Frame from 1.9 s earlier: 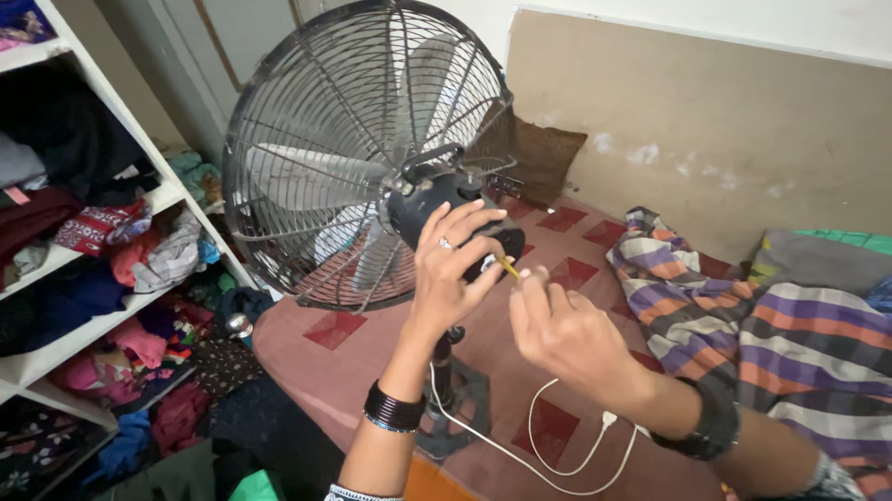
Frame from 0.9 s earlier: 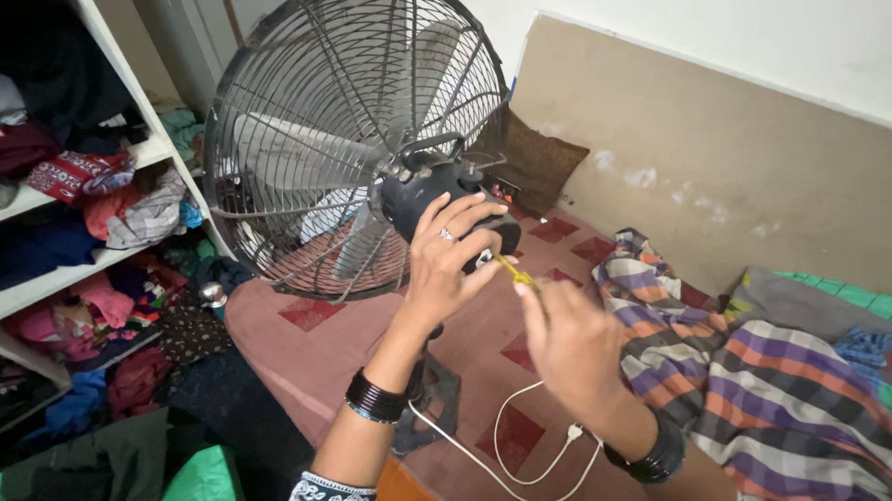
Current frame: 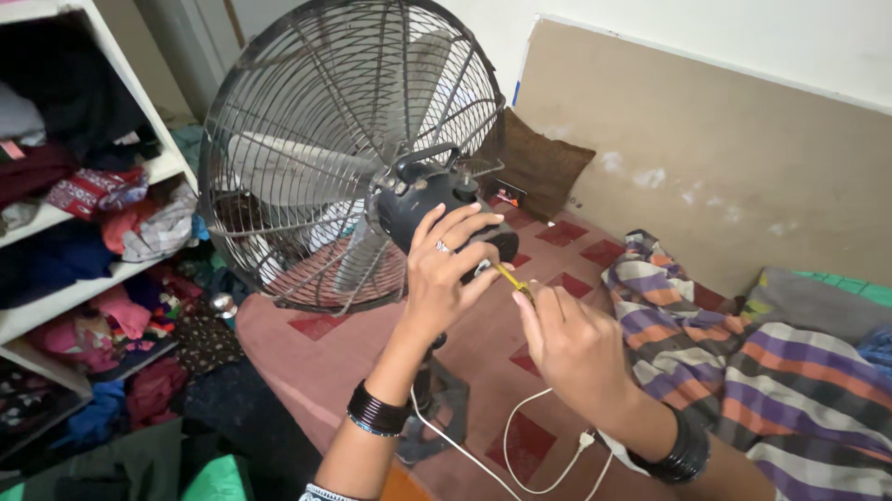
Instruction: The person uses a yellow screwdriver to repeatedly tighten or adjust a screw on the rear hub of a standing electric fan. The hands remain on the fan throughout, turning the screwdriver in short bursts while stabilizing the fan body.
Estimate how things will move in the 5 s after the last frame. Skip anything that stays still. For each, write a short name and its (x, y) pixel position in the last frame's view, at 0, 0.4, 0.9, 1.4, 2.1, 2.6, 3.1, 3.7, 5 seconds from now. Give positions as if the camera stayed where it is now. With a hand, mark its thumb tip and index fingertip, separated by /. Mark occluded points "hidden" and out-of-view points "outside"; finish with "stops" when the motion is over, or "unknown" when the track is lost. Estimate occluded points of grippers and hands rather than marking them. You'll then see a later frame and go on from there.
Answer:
yellow screwdriver: (521, 287) (512, 277) (519, 288) (504, 280) (518, 282) (510, 294) (523, 277) (516, 288) (520, 286)
right hand: (517, 302)/(533, 286) (547, 313)/(528, 276) (515, 311)/(526, 274) (532, 319)/(518, 284) (554, 316)/(530, 281) (508, 306)/(523, 295) (556, 308)/(531, 273) (525, 287)/(531, 283) (526, 300)/(537, 279)

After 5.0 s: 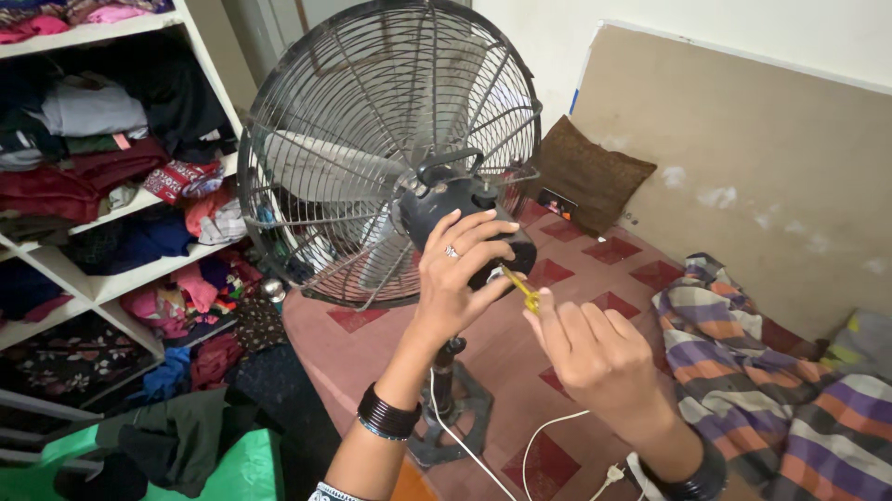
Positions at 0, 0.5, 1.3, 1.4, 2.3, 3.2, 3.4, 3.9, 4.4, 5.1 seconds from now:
right hand: (537, 315)/(549, 293) (561, 321)/(538, 280) (534, 312)/(541, 289) (530, 303)/(544, 297) (529, 308)/(543, 282) (527, 308)/(543, 287) (531, 282)/(513, 299) (554, 315)/(554, 293) (555, 321)/(537, 290) (547, 317)/(536, 290)

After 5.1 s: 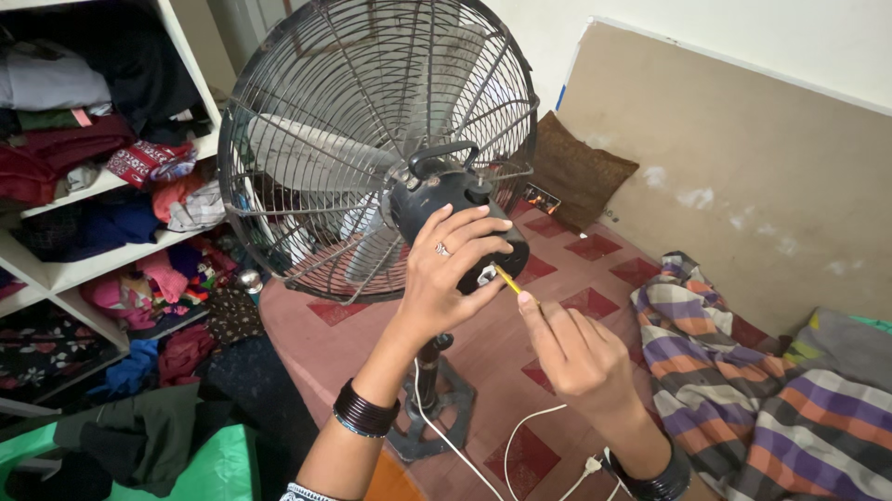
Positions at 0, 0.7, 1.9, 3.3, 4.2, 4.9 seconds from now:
yellow screwdriver: (519, 292) (517, 292) (530, 283) (531, 295) (540, 286) (534, 292)
left hand: (499, 274)/(503, 249) (499, 277)/(501, 248) (492, 281)/(501, 225) (495, 280)/(509, 227) stops
right hand: (539, 316)/(530, 290) (524, 311)/(530, 290) (538, 286)/(545, 283) (527, 303)/(546, 288) (544, 280)/(527, 288) (528, 300)/(543, 277)

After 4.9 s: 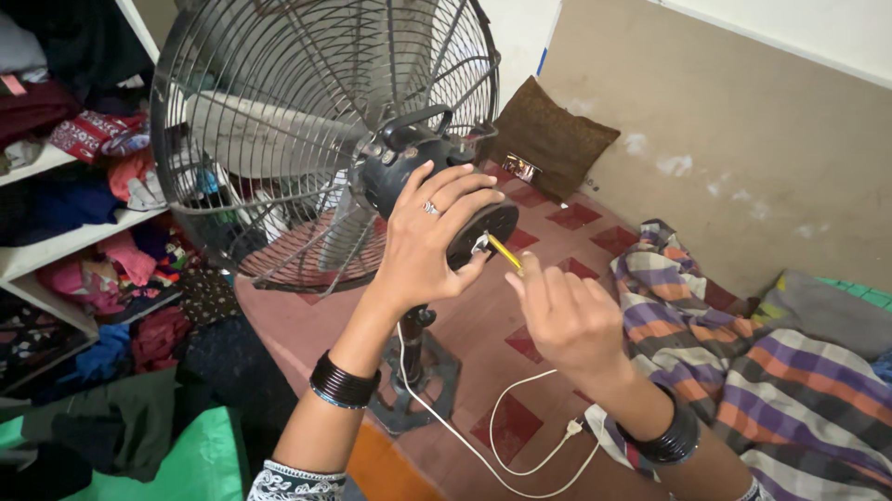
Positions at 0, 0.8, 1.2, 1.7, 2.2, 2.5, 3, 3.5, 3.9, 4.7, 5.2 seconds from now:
yellow screwdriver: (519, 264) (526, 268) (527, 260) (519, 263) (527, 263) (539, 268) (533, 270) (532, 269) (530, 269) (531, 271) (521, 266)
right hand: (513, 272)/(528, 249) (526, 275)/(541, 250) (534, 251)/(518, 245) (520, 275)/(528, 249) (526, 270)/(527, 256) (549, 284)/(540, 268) (542, 281)/(526, 265) (539, 280)/(528, 264) (540, 274)/(526, 264) (518, 280)/(531, 258) (526, 273)/(522, 268)

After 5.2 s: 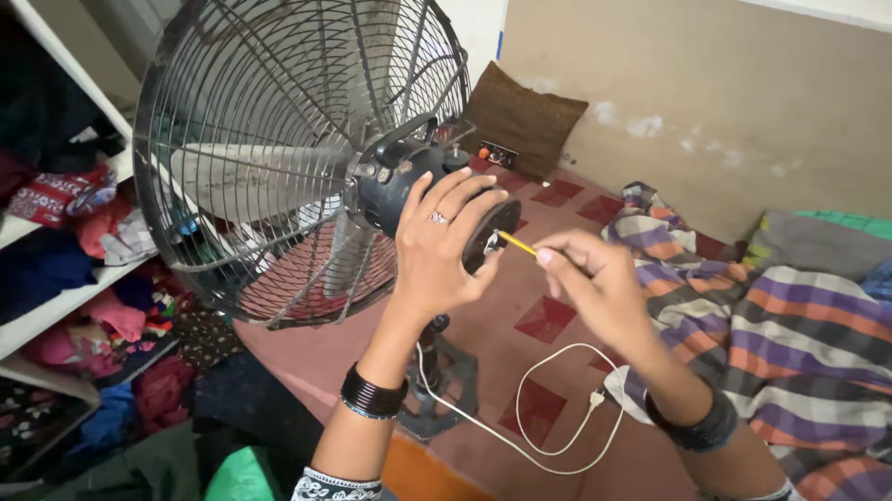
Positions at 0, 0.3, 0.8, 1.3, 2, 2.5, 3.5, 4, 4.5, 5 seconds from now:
yellow screwdriver: (534, 252) (536, 264) (531, 240) (553, 243) (541, 233) (530, 239) (562, 221) (543, 273) (536, 294) (423, 162)
black standing electric fan: (369, 174) (368, 170) (402, 157) (405, 166) (396, 168) (395, 163) (393, 169) (409, 160) (413, 158) (443, 166)
left hand: (495, 248)/(499, 193) (495, 250)/(498, 194) (498, 182)/(499, 180) (496, 179)/(497, 170) (491, 182)/(494, 168) (497, 182)/(494, 162) (494, 174)/(490, 158) (482, 192)/(486, 181) (468, 232)/(469, 193) (379, 241)/(404, 211)
right hand: (540, 258)/(534, 253) (533, 269)/(536, 253) (527, 250)/(543, 235) (552, 246)/(553, 233) (547, 240)/(547, 227) (538, 242)/(519, 236) (557, 238)/(569, 221) (540, 304)/(546, 275) (537, 320)/(534, 295) (428, 186)/(404, 158)

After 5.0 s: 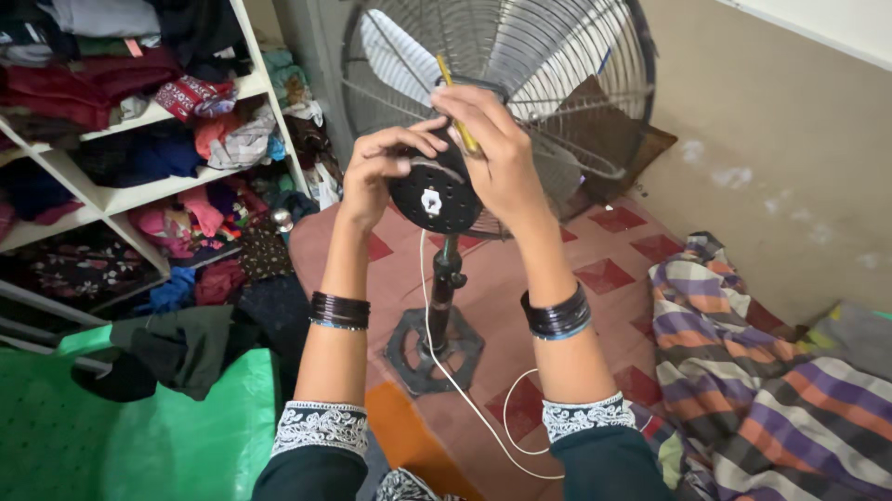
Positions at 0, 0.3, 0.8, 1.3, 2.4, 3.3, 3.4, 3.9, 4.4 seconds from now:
yellow screwdriver: (456, 109) (426, 119) (362, 111) (392, 237) (383, 223) (383, 221) (383, 218) (400, 196) (400, 198)
left hand: (402, 169)/(432, 152) (417, 140)/(430, 142) (368, 142)/(366, 121) (393, 246)/(387, 221) (384, 231)/(382, 210) (386, 226)/(385, 207) (380, 219)/(384, 207) (379, 234)/(386, 199) (375, 221)/(382, 201)
right hand: (456, 133)/(438, 98) (421, 128)/(409, 70) (431, 142)/(453, 60) (436, 150)/(413, 139) stops

